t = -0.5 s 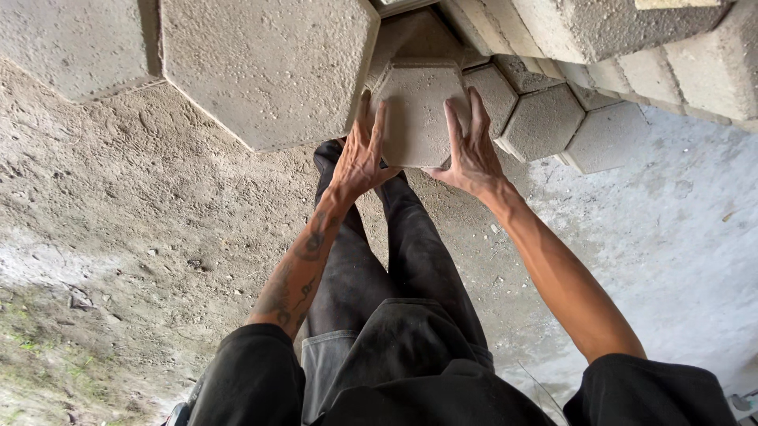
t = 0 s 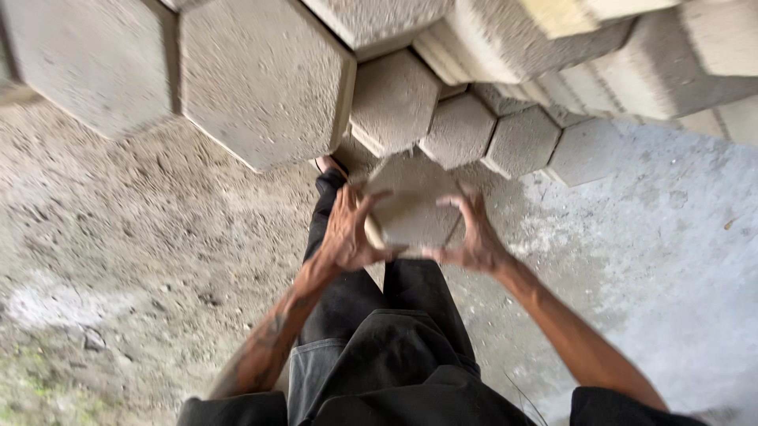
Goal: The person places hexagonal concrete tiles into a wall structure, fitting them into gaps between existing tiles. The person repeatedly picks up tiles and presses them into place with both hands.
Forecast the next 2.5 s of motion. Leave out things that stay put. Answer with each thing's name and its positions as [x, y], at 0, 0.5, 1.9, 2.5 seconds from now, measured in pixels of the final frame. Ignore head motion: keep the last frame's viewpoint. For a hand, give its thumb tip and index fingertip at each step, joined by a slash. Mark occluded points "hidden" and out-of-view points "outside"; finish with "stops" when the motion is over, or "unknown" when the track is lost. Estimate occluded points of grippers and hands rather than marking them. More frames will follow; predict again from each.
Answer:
gray hexagonal concrete tile stack: [412, 204] [400, 334] hidden hidden
left hand: [404, 255]/[391, 193] outside/[348, 342] unknown
right hand: [426, 257]/[439, 201] [409, 398]/[455, 328] unknown

